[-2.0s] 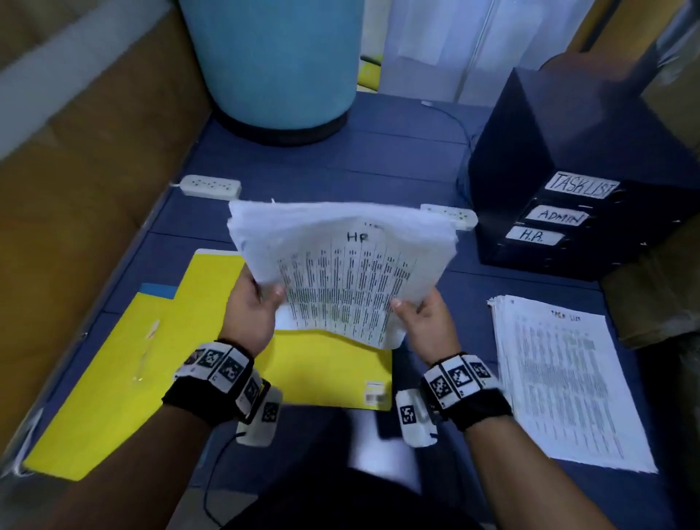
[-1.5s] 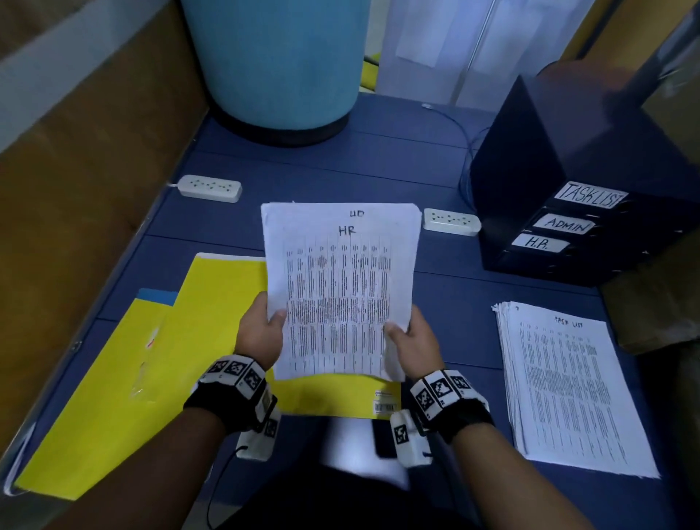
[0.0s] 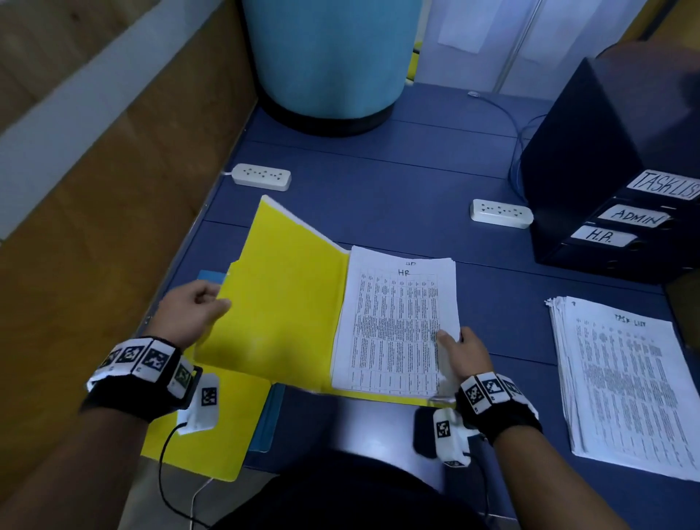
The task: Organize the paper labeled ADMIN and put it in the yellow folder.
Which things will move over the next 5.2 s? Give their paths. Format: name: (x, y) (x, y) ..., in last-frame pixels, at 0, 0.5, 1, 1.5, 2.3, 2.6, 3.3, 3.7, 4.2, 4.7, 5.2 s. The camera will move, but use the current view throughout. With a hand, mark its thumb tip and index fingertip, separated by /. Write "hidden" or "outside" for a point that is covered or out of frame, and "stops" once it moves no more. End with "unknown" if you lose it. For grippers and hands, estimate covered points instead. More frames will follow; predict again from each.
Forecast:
paper stack labeled HR: (397, 323) (442, 325) (466, 309) (492, 291) (641, 225) (633, 220) (667, 236) outside hidden hidden hidden
yellow folder labeled HR 1: (312, 311) (384, 317) (399, 324) (418, 303) (557, 238) (550, 234) (559, 254) (602, 276) (684, 323) (669, 290) (661, 288)
dark drawer labeled H.R.: (619, 240) (619, 240) (619, 240) (619, 240) (636, 242) (623, 241) (682, 319) (660, 353) stops
left hand: (229, 302)/(224, 304) (361, 337)/(355, 319) (355, 334)/(335, 315) (373, 322)/(365, 290) (510, 284)/(496, 235) (501, 278)/(503, 229) (516, 294)/(515, 243) (557, 313)/(553, 262) (678, 347)/(646, 300) (659, 324)/(643, 303) (629, 304)/(623, 303)
right hand: (441, 332)/(446, 337) (462, 313)/(455, 317) (456, 320)/(453, 325) (480, 337)/(481, 315) (612, 262)/(621, 253) (599, 250)/(603, 246) (653, 361)/(648, 357) outside outside outside (697, 340)/outside

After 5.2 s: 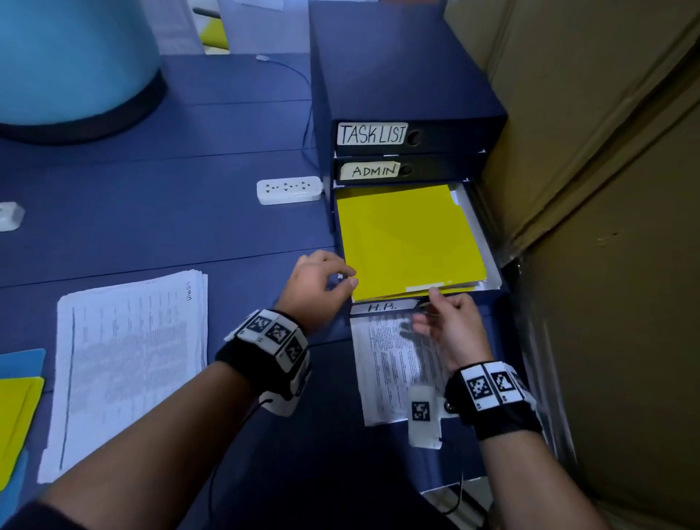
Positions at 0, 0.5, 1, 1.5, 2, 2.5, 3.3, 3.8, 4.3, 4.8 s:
yellow folder labeled HR 1: (408, 240) (395, 197) hidden hidden hidden hidden hidden hidden hidden hidden
dark drawer labeled H.R.: (416, 302) (400, 214) (388, 196) stops
yellow folder labeled ADMIN: (15, 426) (15, 426) (15, 426) (15, 426) outside outside outside outside outside outside
single printed sheet marked Admin: (131, 366) (131, 366) (131, 366) (131, 366) (131, 366) (131, 366) (290, 425) (280, 432) (170, 386) (174, 378)
left hand: (354, 275)/(356, 273) (241, 312)/(248, 303) (199, 325)/(208, 316) (0, 438)/(3, 416) outside outside outside outside outside outside
right hand: (431, 288)/(439, 302) (391, 215)/(397, 216) (367, 217)/(371, 211) (145, 374)/(153, 371) outside (45, 420)/(75, 384) (244, 405)/(261, 384) (299, 364)/(303, 346) (165, 317)/(156, 317) (150, 299)/(157, 293)

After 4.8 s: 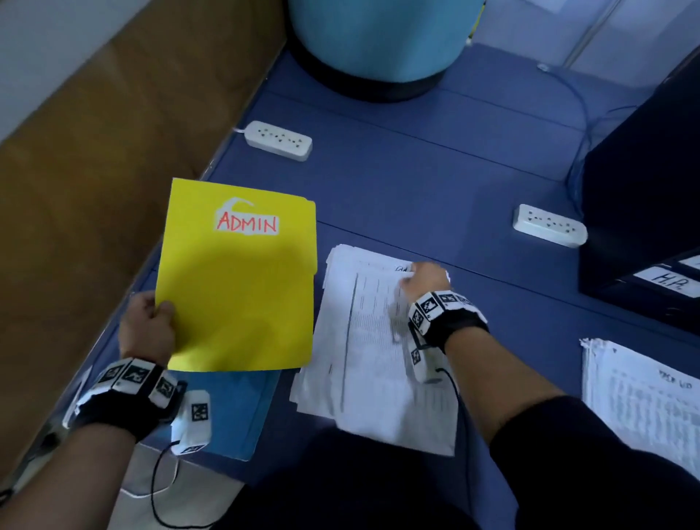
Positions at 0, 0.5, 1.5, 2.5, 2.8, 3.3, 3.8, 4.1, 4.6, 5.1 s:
yellow folder labeled ADMIN: (238, 276) (257, 286) (322, 307) (361, 321) (353, 308) (323, 294) (318, 305) (286, 304) stops
paper stack labeled Admin: (355, 333) (371, 340) (523, 397) (536, 412) (536, 412) (536, 412) (536, 412) (536, 412) (530, 409) (518, 393)
single printed sheet marked Admin: (396, 358) (381, 356) (540, 418) (543, 424) (543, 424) (543, 424) (543, 424) (543, 424) (535, 415) (522, 398)
left hand: (166, 303)/(163, 299) (247, 301)/(226, 269) (368, 420)/(394, 351) (402, 421)/(393, 350) (391, 389)/(379, 321) (196, 302)/(205, 267) (224, 324)/(219, 286) (379, 346)/(383, 312) (493, 398)/(471, 349) (483, 386)/(459, 339)
right hand: (410, 281)/(409, 275) (428, 325)/(455, 328) (574, 405)/(617, 402) (419, 374)/(433, 382) (391, 344)/(398, 367) (358, 372)/(370, 368) (366, 376)/(374, 365) (503, 391)/(513, 378) (566, 430)/(601, 435) (564, 409)/(579, 407)

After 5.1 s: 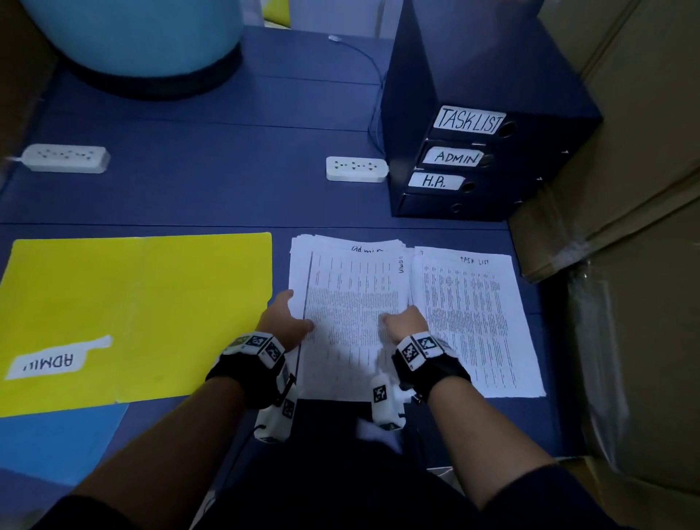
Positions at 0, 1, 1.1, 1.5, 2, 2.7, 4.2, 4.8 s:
yellow folder labeled ADMIN: (133, 319) (133, 319) (133, 319) (133, 319) (133, 319) (141, 325) (219, 311) (231, 270)
paper stack labeled Admin: (348, 317) (159, 213) (153, 234) (186, 295) (196, 301) (202, 315) (256, 259) (288, 241)
single printed sheet marked Admin: (352, 320) (172, 234) (166, 247) (197, 319) (199, 303) (206, 317) hidden hidden
left hand: (311, 322)/(289, 291) (76, 246)/(67, 212) (69, 260)/(64, 239) (117, 320)/(132, 303) (134, 300)/(135, 294) (13, 382)/outside (153, 345)/(142, 321) (144, 320)/(128, 268)
right hand: (387, 316)/(407, 311) (253, 256)/(248, 218) (238, 266)/(241, 232) (240, 309)/(248, 297) (243, 301)/(246, 292) (245, 317)/(259, 312) (256, 283)/(266, 292) (274, 302)/(292, 291)

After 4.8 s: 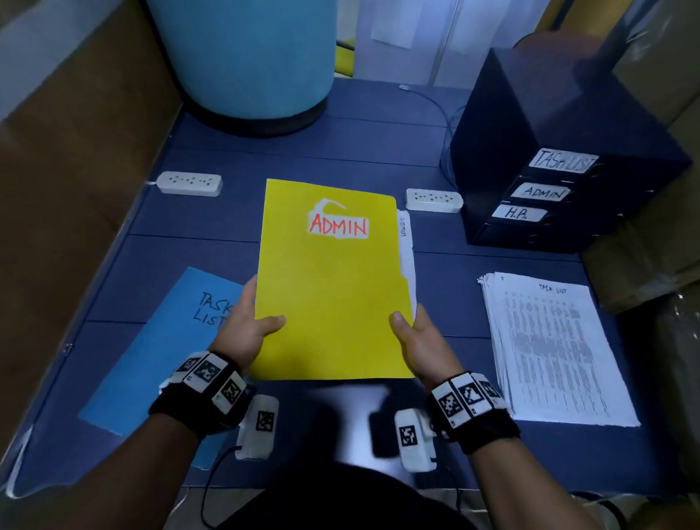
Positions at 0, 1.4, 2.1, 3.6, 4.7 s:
yellow folder labeled ADMIN: (332, 282) (485, 212) (607, 234) (642, 221) hidden
paper stack labeled Admin: (407, 257) (545, 181) (647, 218) (684, 208) hidden
dark drawer labeled ADMIN: (560, 195) (575, 210) (558, 194) stops
left hand: (282, 318)/(273, 273) (421, 260)/(410, 209) (498, 266)/(487, 215) (584, 254)/(572, 252) (481, 285)/(482, 277)
right hand: (393, 310)/(400, 302) (559, 235)/(564, 222) (666, 286)/(659, 262) (693, 277)/(674, 284) (568, 258)/(570, 254)

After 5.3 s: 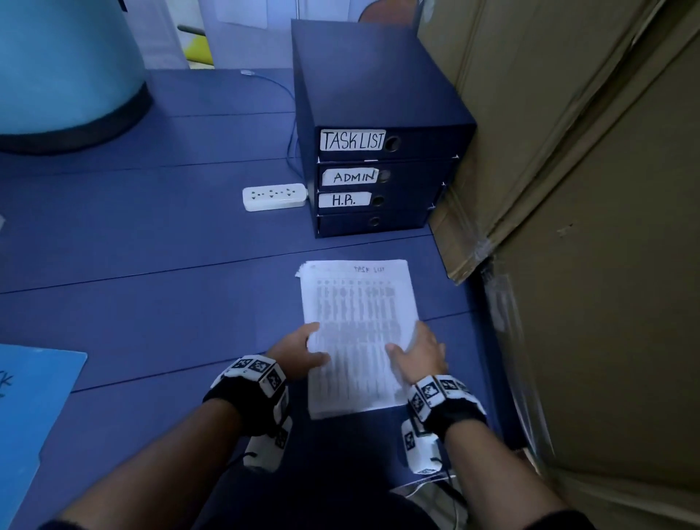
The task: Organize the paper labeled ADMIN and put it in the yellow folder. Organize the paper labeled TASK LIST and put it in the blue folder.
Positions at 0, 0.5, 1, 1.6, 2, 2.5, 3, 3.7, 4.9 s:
paper stack labeled TASK LIST: (359, 333) (262, 346) (295, 327) (295, 327) (295, 327) (295, 327) (295, 327) (295, 327) (283, 344)
blue folder labeled TASK LIST: (31, 421) (31, 421) outside (30, 429) (44, 356) (166, 307) (180, 337) (118, 367) (94, 379)
left hand: (331, 356)/(318, 327) (210, 383)/(198, 351) outside outside outside (47, 390)/(22, 355) (141, 389)/(153, 312) outside (216, 402)/(215, 350)
right hand: (392, 343)/(422, 323) (287, 360)/(318, 336) (59, 459)/(68, 422) (20, 504)/(49, 447) (79, 405)/(92, 395) (186, 368)/(166, 342) (194, 379)/(174, 363) (221, 383)/(215, 379) (298, 329)/(313, 326)

